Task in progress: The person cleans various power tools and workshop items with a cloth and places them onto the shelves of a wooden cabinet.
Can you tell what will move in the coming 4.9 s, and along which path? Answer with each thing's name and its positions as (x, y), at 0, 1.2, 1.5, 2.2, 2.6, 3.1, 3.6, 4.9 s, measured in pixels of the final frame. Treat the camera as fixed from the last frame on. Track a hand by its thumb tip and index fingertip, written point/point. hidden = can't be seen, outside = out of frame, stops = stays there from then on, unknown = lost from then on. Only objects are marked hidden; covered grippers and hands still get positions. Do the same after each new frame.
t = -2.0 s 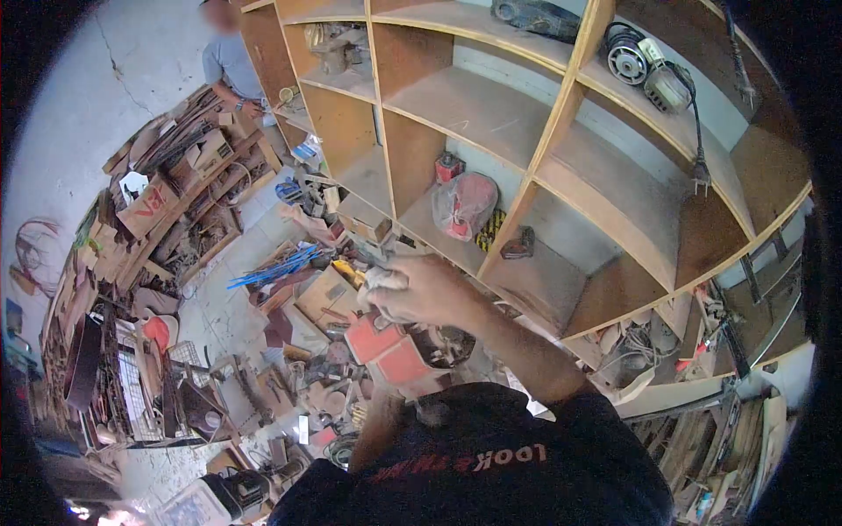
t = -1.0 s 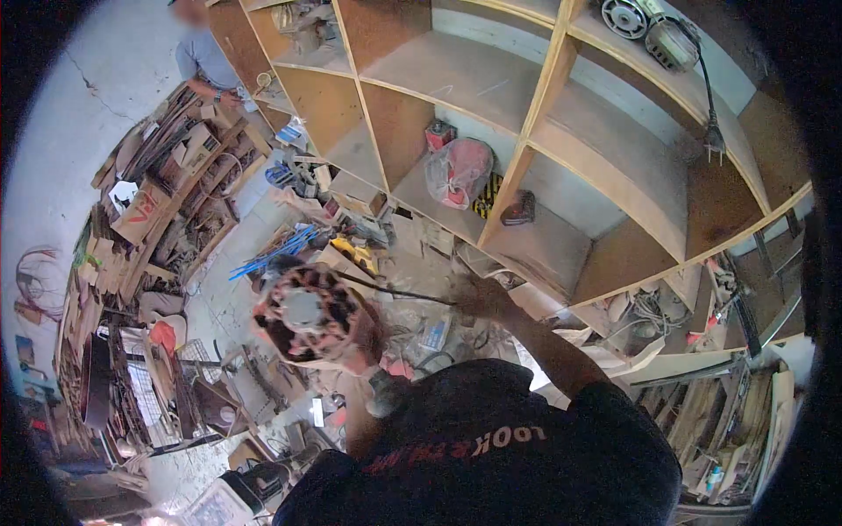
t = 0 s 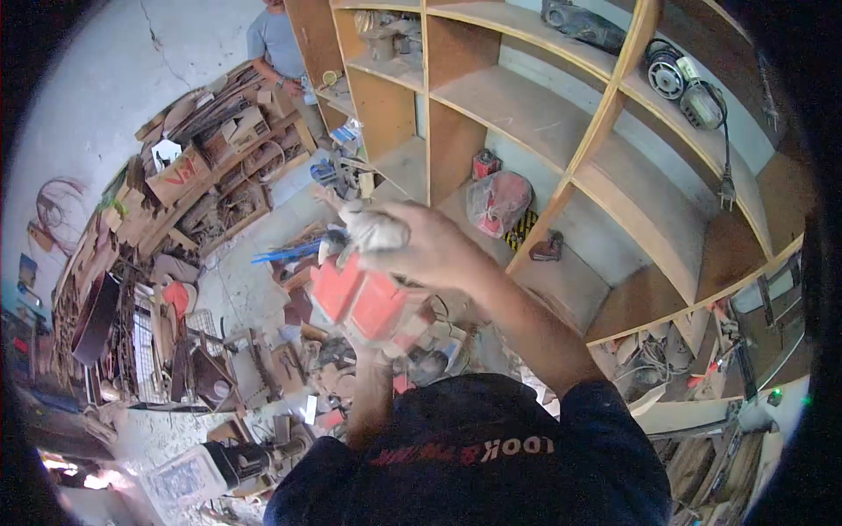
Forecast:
red plunge router with black cord: (370, 300) (525, 326) (558, 305) (566, 264) (567, 280) (579, 287) (573, 286) (571, 288)
beige cleaning cloth: (375, 230) (557, 341) (570, 349) (574, 255) (584, 256) (610, 296) (581, 284) (582, 273)
left hand: (324, 292)/(342, 265) (523, 318)/(513, 307) (559, 302)/(544, 281) (571, 276)/(555, 252) (576, 298)/(565, 267) (580, 296)/(579, 269) (567, 298)/(560, 296) (566, 304)/(562, 302)
right hand: (370, 265)/(370, 215) (566, 326)/(546, 319) (567, 332)/(565, 329) (570, 261)/(576, 251) (579, 251)/(577, 249) (604, 285)/(607, 278) (580, 292)/(587, 281) (573, 276)/(576, 264)

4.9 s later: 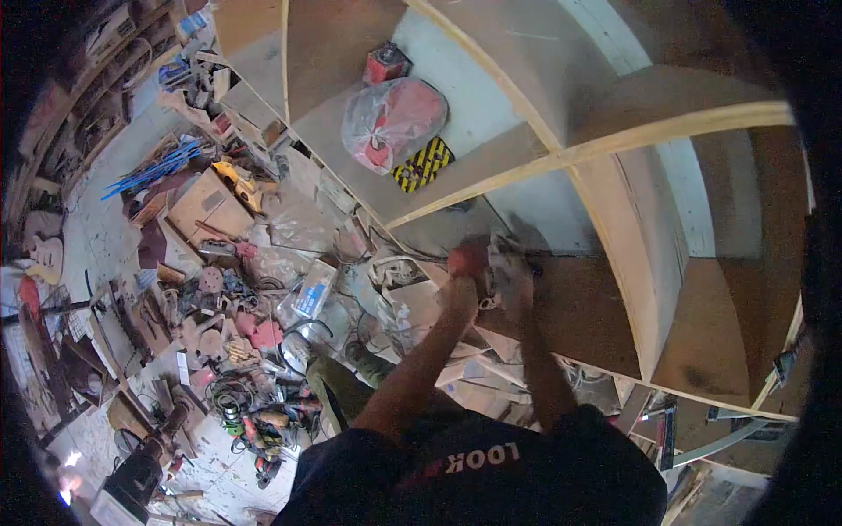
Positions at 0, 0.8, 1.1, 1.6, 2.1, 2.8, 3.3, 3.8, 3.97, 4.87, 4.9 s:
red plunge router with black cord: (480, 267) (492, 277) (493, 268) (489, 268) (488, 262) (466, 231) (454, 232) (453, 239) stops
beige cleaning cloth: (505, 264) (497, 319) (532, 301) (520, 313) (537, 278) (495, 224) (489, 249) (490, 212) (499, 224) (494, 230) (501, 231)
left hand: (470, 288)/(464, 284) (473, 291)/(466, 273) (471, 292)/(466, 286) (475, 308)/(463, 291) (479, 289)/(474, 277) (463, 257)/(460, 252) (444, 260)/(437, 254) (441, 265)/(441, 248) (436, 258)/(430, 245) (427, 260)/(422, 234) (429, 260)/(422, 234)
right hand: (491, 267)/(498, 248) (500, 298)/(506, 300) (529, 299)/(542, 295) (522, 302)/(533, 294) (540, 262)/(534, 254) (476, 241)/(492, 230) (467, 249)/(481, 239) (475, 191)/(476, 181) (488, 193)/(484, 191) (484, 230)/(492, 219) (480, 238)/(491, 226)

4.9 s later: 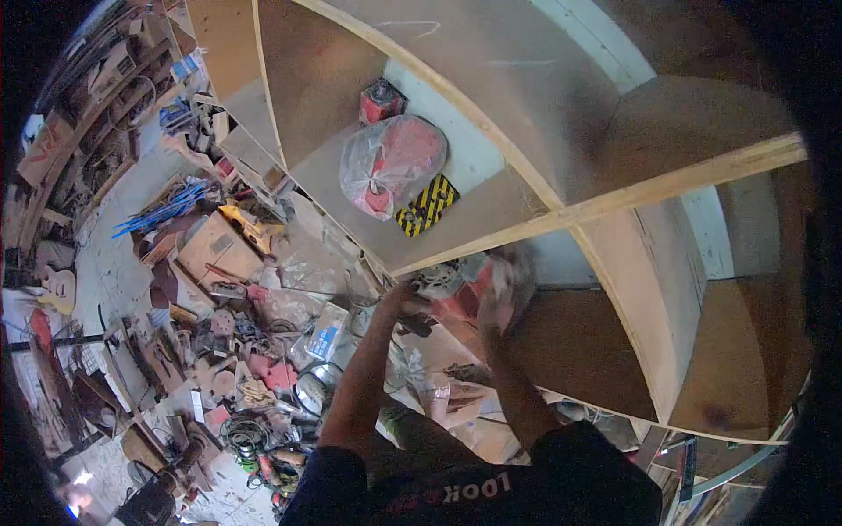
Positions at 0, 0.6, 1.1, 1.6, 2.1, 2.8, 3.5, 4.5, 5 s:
red plunge router with black cord: (454, 287) (459, 281) (460, 281) (495, 301) (507, 312) (466, 301) (475, 291) (505, 336) (512, 329)
beige cleaning cloth: (509, 274) (478, 337) (471, 342) (519, 307) hidden hidden (512, 327) (689, 383) (671, 329)
left hand: (435, 308)/(428, 280) (438, 296)/(440, 296) (448, 301)/(439, 289) (508, 340)/(494, 315) (465, 303)/(477, 319) (477, 302)/(417, 289) (491, 307)/(467, 273) (510, 360)/(514, 303) (513, 341)/(506, 300)
right hand: (488, 282)/(498, 269) (465, 337)/(475, 323) (455, 337)/(462, 319) (498, 309)/(510, 292) (502, 346)/(507, 335) (500, 340)/(469, 330) (509, 314)/(508, 304) (771, 364)/(770, 358) (514, 379)/(525, 366)

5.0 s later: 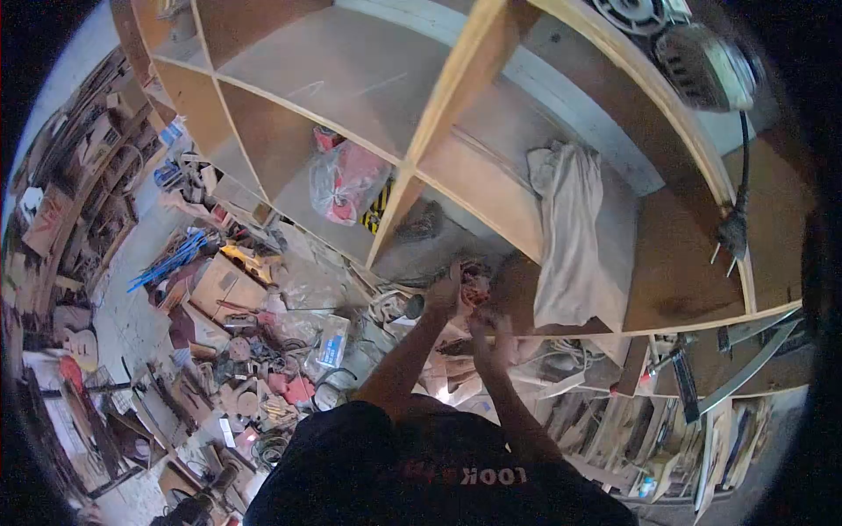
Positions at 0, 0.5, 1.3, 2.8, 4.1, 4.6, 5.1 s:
red plunge router with black cord: (467, 287) (457, 265) (449, 277) (446, 305) (97, 444) (77, 458) hidden
left hand: (471, 297)/(456, 264) (451, 277)/(435, 250) (440, 324)/(435, 316) (413, 285)/(418, 279) outside/(85, 443) unknown
right hand: (471, 324)/(480, 312) (443, 266)/(473, 257) (462, 279)/(477, 268) (465, 310)/(490, 282) outside/(303, 518) unknown

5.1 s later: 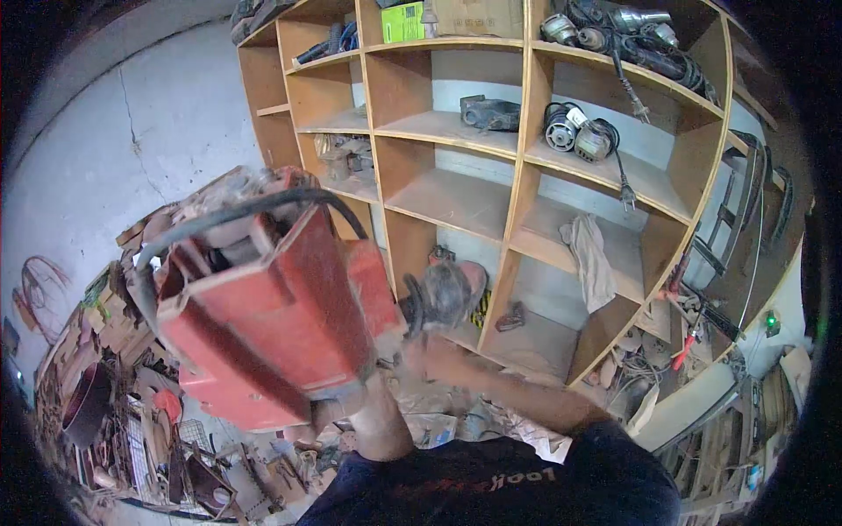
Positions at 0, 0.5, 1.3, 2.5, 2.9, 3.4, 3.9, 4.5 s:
red plunge router with black cord: (337, 296) (306, 303) (324, 295) (312, 305) (315, 308) (309, 306) (287, 315) (282, 329)
right hand: (400, 360)/(407, 357) (406, 279)/(422, 259) (411, 231)/(415, 230) (426, 436)/(427, 417) (397, 288)/(392, 283) (400, 325)/(405, 305) (389, 411)/(387, 403) (380, 344)/(395, 312)

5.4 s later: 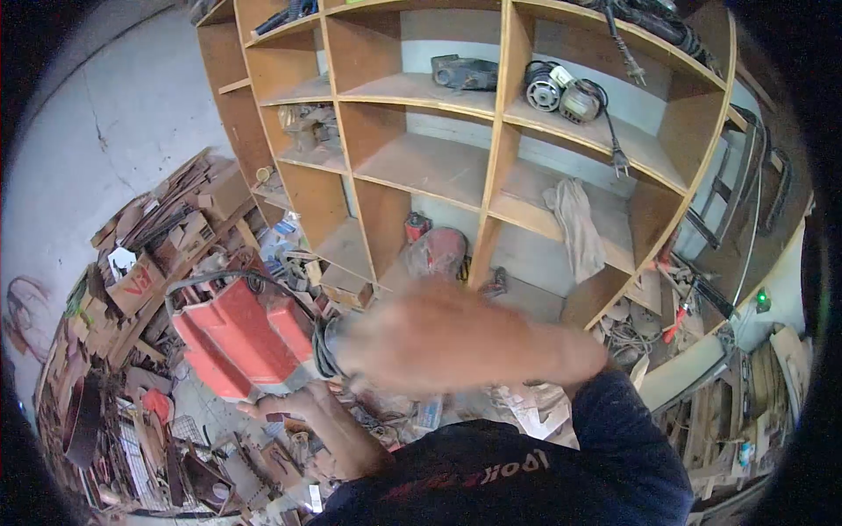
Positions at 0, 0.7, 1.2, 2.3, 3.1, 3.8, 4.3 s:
red plunge router with black cord: (243, 334) (251, 334) (289, 343) (444, 323) (326, 253) (358, 214) (366, 215)
left hand: (237, 406)/(227, 351) (251, 403)/(241, 350) (261, 392)/(261, 347) (388, 317)/(411, 310) (293, 250)/(312, 251) (329, 212)/(340, 218) (346, 215)/(348, 219)
right hand: (360, 380)/(375, 348) (404, 425)/(376, 381) (354, 359)/(364, 322) (465, 338)/(462, 321) (336, 263)/(346, 250) (377, 218)/(382, 214) (375, 215)/(383, 211)

